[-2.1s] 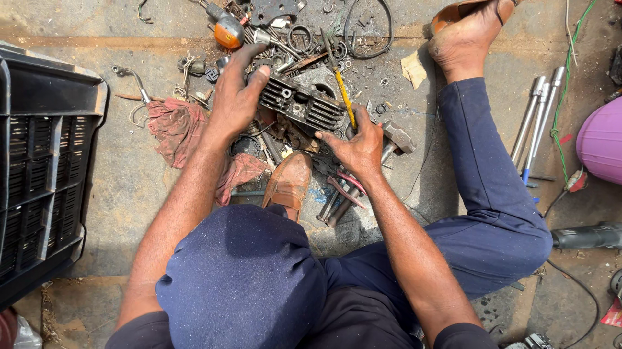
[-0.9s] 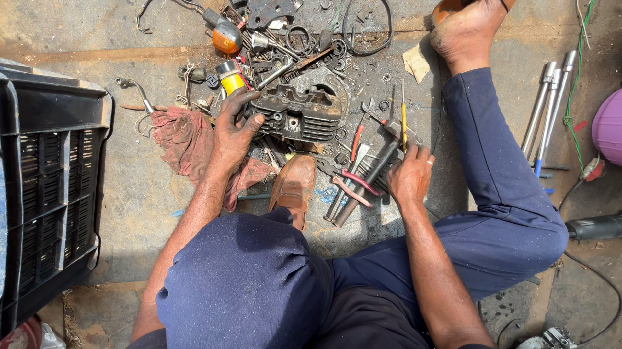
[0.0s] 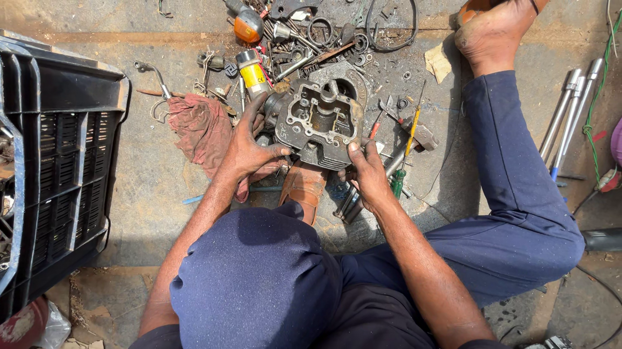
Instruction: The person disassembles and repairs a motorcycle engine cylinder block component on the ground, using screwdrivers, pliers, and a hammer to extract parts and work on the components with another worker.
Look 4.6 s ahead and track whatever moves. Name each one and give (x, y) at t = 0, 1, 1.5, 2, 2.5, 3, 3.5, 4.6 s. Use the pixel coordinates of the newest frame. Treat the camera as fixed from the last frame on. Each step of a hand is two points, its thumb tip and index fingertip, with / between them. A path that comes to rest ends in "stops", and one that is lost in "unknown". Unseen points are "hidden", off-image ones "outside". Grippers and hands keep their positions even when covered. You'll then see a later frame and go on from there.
finned metal cylinder head: (317, 124) (336, 109) (339, 87) (342, 74) (340, 73) (344, 75) stops
pink-handled pliers: (359, 178) (359, 178) (359, 178) (359, 178) (359, 178) (359, 178) (351, 171) (334, 158)
left hand: (292, 157)/(266, 94) (315, 147)/(282, 97) (330, 138)/(290, 93) (341, 129)/(293, 97) (316, 122)/(291, 96) (307, 109)/(292, 96) (310, 107)/(284, 87) (330, 64)/(315, 41)
right hand: (353, 145)/(350, 141) (371, 124)/(380, 107) (390, 97)/(398, 84) (400, 143)/(405, 136) (386, 152)/(390, 146) (397, 155)/(412, 151) (353, 187)/(364, 164) (327, 174)/(321, 152)

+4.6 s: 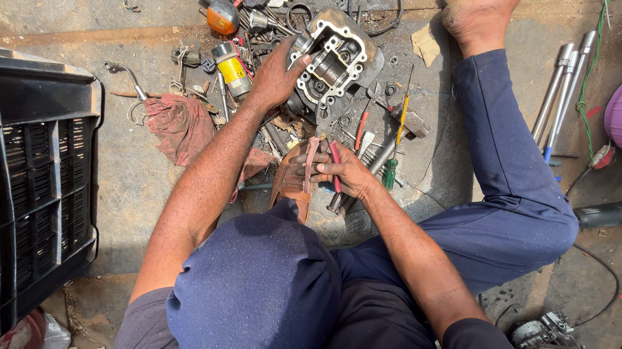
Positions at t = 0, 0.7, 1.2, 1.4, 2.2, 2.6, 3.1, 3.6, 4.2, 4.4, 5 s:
pink-handled pliers: (323, 153) (316, 145) (319, 145) (322, 147) (326, 142) (333, 140) (335, 140) (381, 153) (375, 151) (364, 149) (364, 149)
short thick steel chisel: (276, 139) (276, 139) (276, 139) (276, 139) (276, 139) (276, 139) (276, 139) (276, 139) (276, 139) (276, 139) (283, 127)
left hand: (314, 52)/(297, 28) (315, 50)/(297, 27) (321, 48)/(299, 27) (314, 51)/(298, 29) (310, 57)/(299, 37) (319, 59)/(304, 37) (317, 55)/(304, 32) (323, 52)/(296, 28) (267, 138)/(267, 122) (274, 146)/(279, 136) (285, 146)/(286, 142)
right hand: (319, 166)/(312, 144) (312, 142)/(293, 144) (309, 147)/(299, 158) (307, 162)/(305, 165) (306, 168)/(307, 171) (328, 169)/(326, 172) (336, 161)/(324, 164) (374, 162)/(385, 154) (380, 164)/(399, 150) (385, 161)/(393, 161) (385, 157)/(391, 159)

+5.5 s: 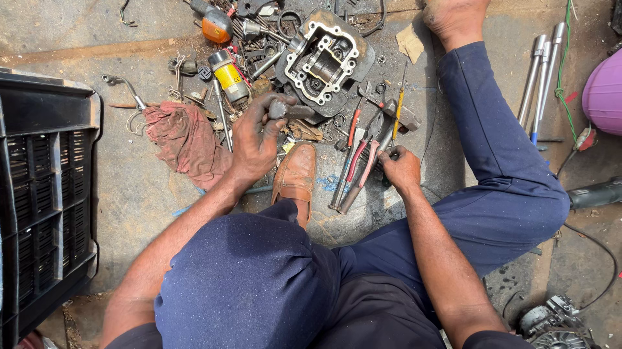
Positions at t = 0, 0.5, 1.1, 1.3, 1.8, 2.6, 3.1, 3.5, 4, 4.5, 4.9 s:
short thick steel chisel: (290, 111) (304, 96) (316, 90) (326, 94) (326, 90) (344, 98) (346, 94) (353, 91) (351, 90) (283, 59) (287, 136)
steel-handled hammer: (380, 150) (380, 150) (375, 151) (383, 152) (416, 150) (421, 164) (417, 159) (370, 137) outside (411, 159) (408, 161)
left hand: (283, 118)/(282, 102) (302, 103)/(300, 84) (332, 97)/(324, 90) (346, 99)/(333, 92) (353, 88)/(336, 92) (367, 93)/(350, 99) (364, 85)/(362, 87) (369, 89)/(374, 80) (371, 87)/(368, 66) (322, 57)/(310, 64) (295, 126)/(291, 114)
right hand: (380, 154)/(387, 158) (378, 155)/(385, 157) (356, 170)/(360, 169) (364, 157)/(363, 161) (386, 184)/(390, 179) (439, 183)/(413, 176) (446, 176)/(424, 176) (422, 154)/(427, 149) (516, 192)/(501, 160) (428, 151)/(407, 168) (405, 152)/(401, 162)

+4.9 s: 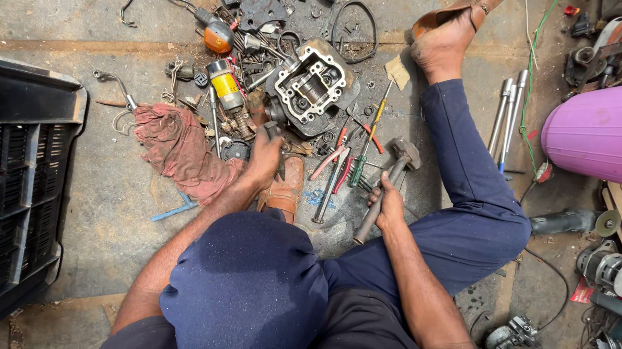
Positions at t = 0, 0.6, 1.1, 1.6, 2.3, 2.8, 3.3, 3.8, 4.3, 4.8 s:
finned metal cylinder head: (313, 87) (313, 87) (309, 87) (311, 89) (311, 90) (322, 91) (334, 94) stops
pink-handled pliers: (340, 157) (340, 157) (338, 155) (356, 157) (314, 164) (330, 164) (337, 168) (331, 174) (331, 179) (331, 179)
short thick steel chisel: (276, 147) (329, 175) (323, 166) stops
left hand: (282, 138)/(279, 127) (310, 168)/(320, 156) (273, 93)/(260, 71) (277, 97)/(262, 74) (284, 100)/(264, 80) (293, 113)/(278, 86) (307, 117)/(302, 81) (305, 118)/(296, 94) (305, 118)/(300, 83) (309, 118)/(303, 87)
right hand: (385, 172)/(381, 181) (368, 188)/(382, 181) (333, 179)/(338, 184) (357, 174)/(360, 173) (331, 184)/(327, 186) (346, 186)/(339, 189) (352, 189)/(339, 189) (341, 197)/(320, 181) (338, 207)/(322, 190) (340, 206)/(325, 189)

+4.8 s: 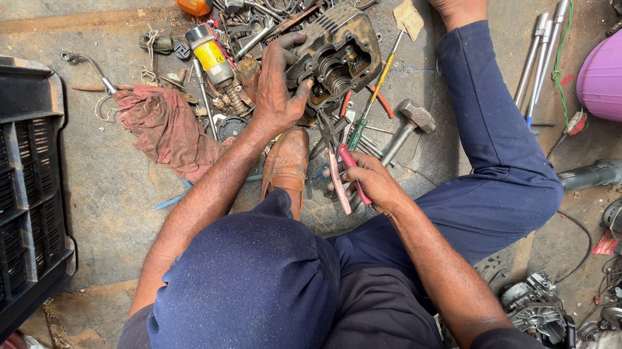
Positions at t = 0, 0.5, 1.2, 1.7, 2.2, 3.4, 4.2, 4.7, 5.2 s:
finned metal cylinder head: (332, 56) (337, 60) (343, 62) (341, 56) (343, 58) (347, 70) (333, 64) (322, 66) hidden
pink-handled pliers: (337, 155) (337, 155) (336, 159) (340, 165) (335, 159) (335, 150) (335, 198) (325, 154) (349, 153)
left hand: (309, 84)/(298, 48) (315, 91)/(305, 67) (342, 95)/(320, 37) (330, 86)/(308, 28) (332, 88)/(309, 31) (335, 90)/(324, 44) (318, 62)/(291, 24) (306, 47)/(278, 20) unknown
right hand: (350, 176)/(332, 159) (344, 173)/(332, 164) (329, 163)/(327, 160) (330, 178)/(325, 169) (328, 171)/(322, 162) (323, 159)/(328, 163) (329, 207)/(327, 205) (318, 167)/(319, 160) (341, 164)/(345, 162)

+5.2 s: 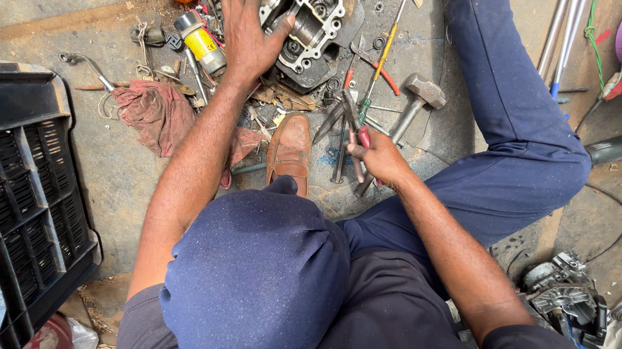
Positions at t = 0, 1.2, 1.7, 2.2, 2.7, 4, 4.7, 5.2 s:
pink-handled pliers: (357, 136) (376, 115) stops
short thick steel chisel: (329, 121) (338, 108) (338, 128) (267, 69) (280, 75) (344, 52) (341, 49) (343, 42)
steel-handled hammer: (402, 123) (402, 123) (400, 124) (401, 124) (402, 123) (436, 129) outside (416, 128)
right hand: (349, 148)/(354, 145) (372, 136)/(396, 117) (388, 125)/(407, 124) (389, 125)/(408, 121) (390, 127)/(407, 122) (461, 102)/(449, 108) outside/(592, 122) (435, 105)/(428, 122)

